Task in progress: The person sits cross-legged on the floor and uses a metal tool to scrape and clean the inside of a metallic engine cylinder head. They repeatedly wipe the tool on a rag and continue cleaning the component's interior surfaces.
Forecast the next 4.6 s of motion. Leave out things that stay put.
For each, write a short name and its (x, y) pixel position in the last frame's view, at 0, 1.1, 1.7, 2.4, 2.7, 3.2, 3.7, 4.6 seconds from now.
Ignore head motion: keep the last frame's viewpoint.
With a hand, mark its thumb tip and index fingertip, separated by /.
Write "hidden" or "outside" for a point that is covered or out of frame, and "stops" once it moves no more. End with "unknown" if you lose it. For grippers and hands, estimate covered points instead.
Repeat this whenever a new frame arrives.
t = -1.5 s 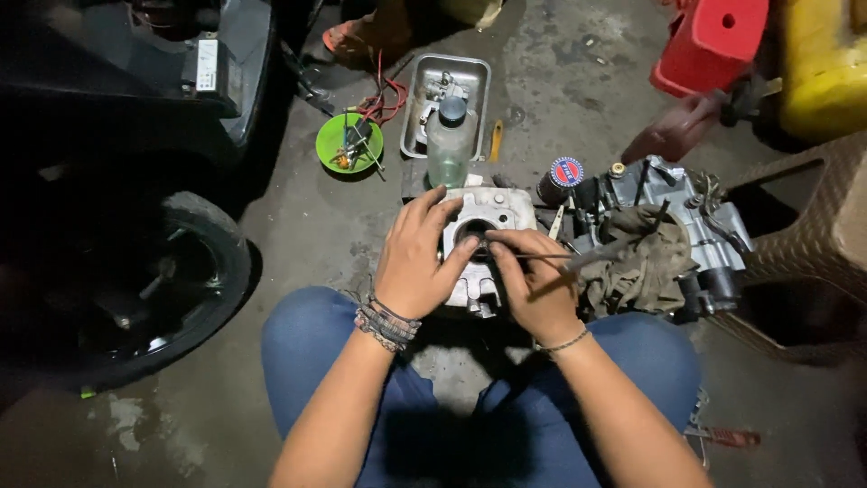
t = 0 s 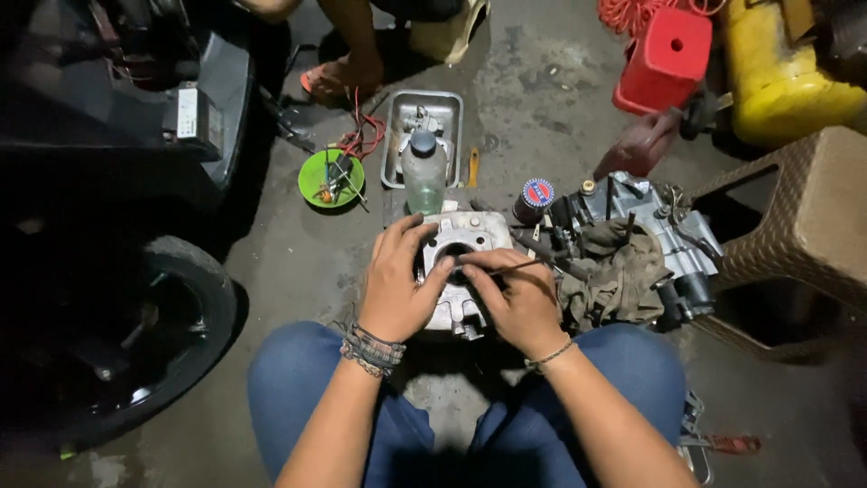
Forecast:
T-handle metal scraping tool: (515, 267) (509, 255) (506, 252) (505, 252) (506, 250) (506, 248) (472, 242) (462, 199)
left hand: (454, 261)/(437, 225) (442, 253)/(431, 234) (436, 252)/(427, 233) stops
right hand: (466, 268)/(460, 262) (476, 255)/(471, 251) (476, 252)/(470, 250) (471, 252)/(468, 247) (469, 255)/(468, 252) (477, 249)/(475, 247) (454, 257)/(455, 248) (447, 228)/(454, 219)

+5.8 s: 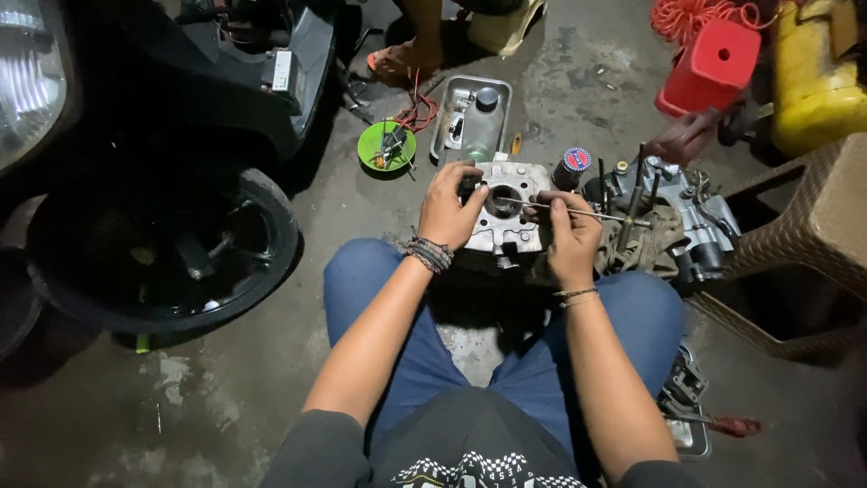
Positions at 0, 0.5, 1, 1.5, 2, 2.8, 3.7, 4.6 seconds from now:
T-handle metal scraping tool: (566, 210) (561, 222) (558, 229) (557, 216) (578, 199) (587, 212) (592, 215) (551, 215)
left hand: (486, 190)/(482, 175) (486, 190)/(482, 176) (489, 193)/(483, 175) (489, 190)/(477, 168) (467, 165)/(477, 155) (475, 175)/(470, 171) (512, 206)/(514, 194) (464, 190)/(456, 183)
right hand: (561, 199)/(547, 197) (543, 210)/(533, 207) (536, 214)/(529, 210) (534, 213)/(527, 206) (562, 198)/(554, 184) (557, 208)/(552, 194) (560, 211)/(559, 191) (522, 206)/(518, 196)

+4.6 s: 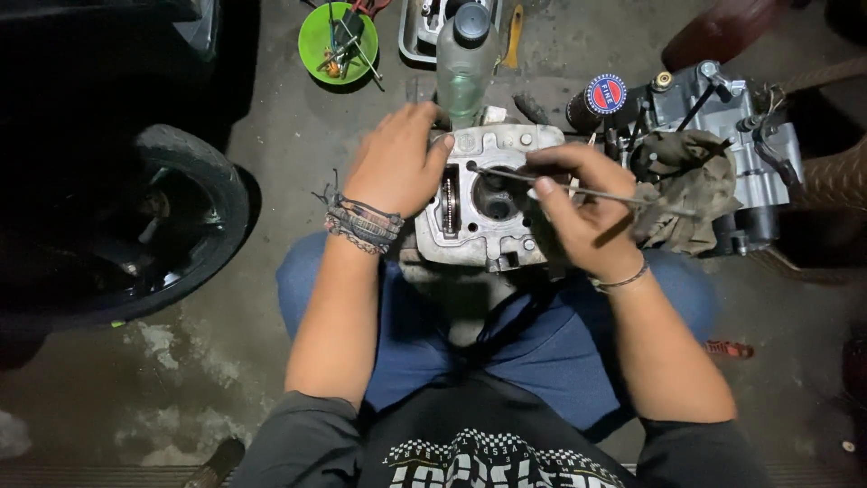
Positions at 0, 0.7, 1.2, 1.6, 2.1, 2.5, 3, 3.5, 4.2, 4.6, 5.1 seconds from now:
T-handle metal scraping tool: (585, 191) (558, 192) (554, 221) (555, 222) (551, 213) stops
left hand: (449, 141)/(438, 125) (447, 132)/(446, 127) (445, 129)/(443, 119) (455, 131)/(447, 114) stops
right hand: (539, 176)/(532, 159) (523, 172)/(509, 170) (515, 201)/(498, 179) (512, 193)/(493, 181) stops

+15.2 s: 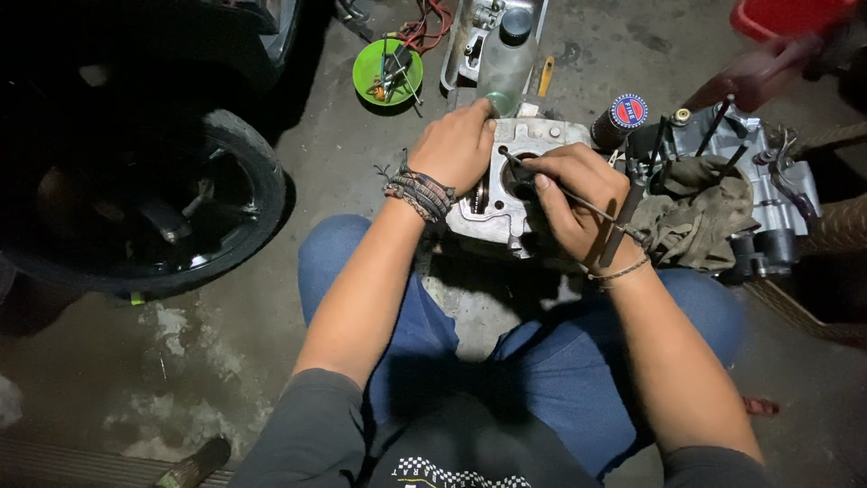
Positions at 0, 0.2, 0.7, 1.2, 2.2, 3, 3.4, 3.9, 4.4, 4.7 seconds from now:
T-handle metal scraping tool: (574, 197) (574, 196) (574, 196) (575, 198) (575, 202) (571, 205) (570, 206) (570, 207) (603, 202) (602, 207)
right hand: (544, 170)/(522, 162) (542, 172)/(522, 162) (543, 171)/(523, 161) (543, 169)/(521, 160) (542, 175)/(524, 164) (540, 182)/(525, 174) (540, 181)/(524, 174) (537, 184)/(522, 177) (565, 175)/(545, 166) (563, 180)/(542, 174)

